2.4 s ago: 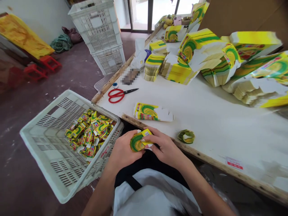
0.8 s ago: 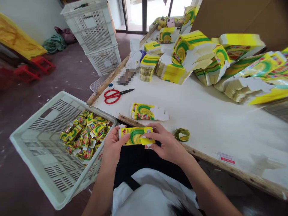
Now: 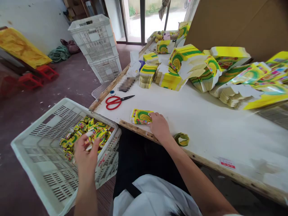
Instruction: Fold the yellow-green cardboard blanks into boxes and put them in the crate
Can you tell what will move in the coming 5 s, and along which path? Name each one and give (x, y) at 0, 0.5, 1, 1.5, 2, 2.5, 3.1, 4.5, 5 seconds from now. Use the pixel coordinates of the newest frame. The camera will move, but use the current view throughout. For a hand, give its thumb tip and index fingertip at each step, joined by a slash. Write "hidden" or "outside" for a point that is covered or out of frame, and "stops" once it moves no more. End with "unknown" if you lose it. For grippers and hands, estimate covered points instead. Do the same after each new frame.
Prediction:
yellow-green cardboard box: (145, 117) (121, 132) (129, 134) (139, 141) (142, 148) (137, 144) (140, 140) hidden hidden
yellow-green cardboard box: hidden (148, 116) (148, 116) (148, 116) (148, 116) (148, 116) (148, 116) (145, 116) (135, 122)
right hand: (152, 122)/(148, 116) (137, 140)/(138, 126) (140, 139)/(137, 137) (145, 147)/(139, 141) (144, 141)/(135, 129) (145, 146)/(135, 138) (153, 143)/(143, 140) (153, 122)/(148, 115) (145, 133)/(148, 120)

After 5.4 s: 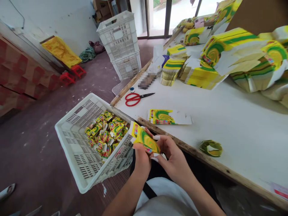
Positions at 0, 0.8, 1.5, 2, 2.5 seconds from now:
yellow-green cardboard box: (145, 140) (163, 142) (173, 165) (164, 144) (157, 138)
left hand: (132, 141)/(151, 137) (125, 144)/(132, 125) (174, 176)/(175, 148) (164, 155)/(158, 137) (153, 139)/(144, 130)
right hand: (153, 153)/(154, 140) (181, 145)/(171, 141) unknown

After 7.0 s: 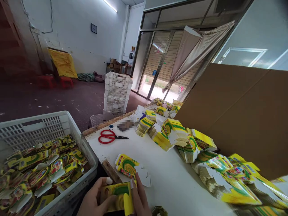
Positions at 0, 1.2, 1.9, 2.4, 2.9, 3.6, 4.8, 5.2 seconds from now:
yellow-green cardboard box: (118, 197) (119, 197) (107, 185) hidden hidden hidden hidden hidden
yellow-green cardboard box: (131, 169) (131, 169) (131, 169) (131, 168) (131, 169) (103, 181) (125, 182) (128, 184)
left hand: (118, 195)/(113, 184) (118, 184)/(114, 184) (98, 176)/(96, 174) (119, 213)/(120, 200) outside unknown
right hand: (131, 200)/(133, 181) (129, 204)/(123, 196) (127, 205)/(135, 178) (140, 180)/(138, 170) (137, 181)/(135, 169) outside/(117, 182) (131, 191)/(128, 187) (137, 197)/(135, 192)

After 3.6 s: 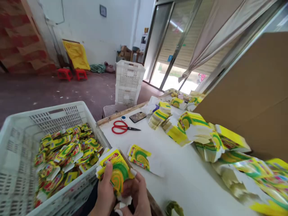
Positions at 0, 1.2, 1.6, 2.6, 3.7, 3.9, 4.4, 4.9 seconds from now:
yellow-green cardboard box: (117, 172) (139, 175) (141, 177) (139, 196) (123, 175) hidden hidden hidden
yellow-green cardboard box: (144, 159) (144, 159) (144, 159) (144, 159) (144, 159) (142, 158) (134, 168) (126, 187)
right hand: (116, 205)/(130, 173) (144, 185)/(141, 179) (150, 190)/(148, 186) (141, 196)/(137, 182) (139, 187)/(148, 167) (147, 170)/(147, 159) (141, 181)/(150, 167) (128, 200)/(132, 187)

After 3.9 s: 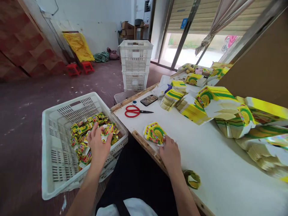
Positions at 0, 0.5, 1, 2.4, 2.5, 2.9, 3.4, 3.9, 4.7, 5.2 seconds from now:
yellow-green cardboard box: (157, 134) (151, 140) (146, 153) (151, 158) (150, 158) (154, 151) (159, 168) (156, 164) (151, 162) (136, 142)
left hand: (112, 132)/(107, 128) (148, 152)/(145, 141) (144, 154)/(145, 145) (146, 147)/(150, 151) (146, 148)/(149, 147) (140, 152)/(129, 127) (159, 179)/(160, 153) (154, 173)/(154, 148) (150, 172)/(151, 154) (136, 149)/(131, 134)
right hand: (163, 145)/(162, 136) (158, 153)/(166, 142) (148, 165)/(151, 156) (156, 161)/(156, 162) (155, 160)/(155, 159) (172, 159)/(164, 155) (164, 159)/(161, 147) (161, 167)/(152, 153) (162, 170)/(151, 160) (154, 154)/(160, 138)

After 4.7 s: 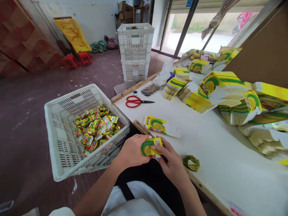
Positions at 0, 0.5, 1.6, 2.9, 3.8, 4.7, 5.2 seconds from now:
yellow-green cardboard box: (152, 147) (136, 130) hidden hidden hidden hidden hidden
yellow-green cardboard box: (160, 126) (160, 126) (145, 136) (154, 150) (156, 145) (148, 142) hidden
left hand: (151, 157)/(152, 141) (136, 137)/(132, 123) unknown
right hand: (162, 155)/(152, 147) (155, 141)/(161, 126) (144, 148)/(149, 139) (161, 145)/(160, 132) (165, 150)/(161, 137) (160, 151)/(154, 144) (166, 134)/(165, 126)

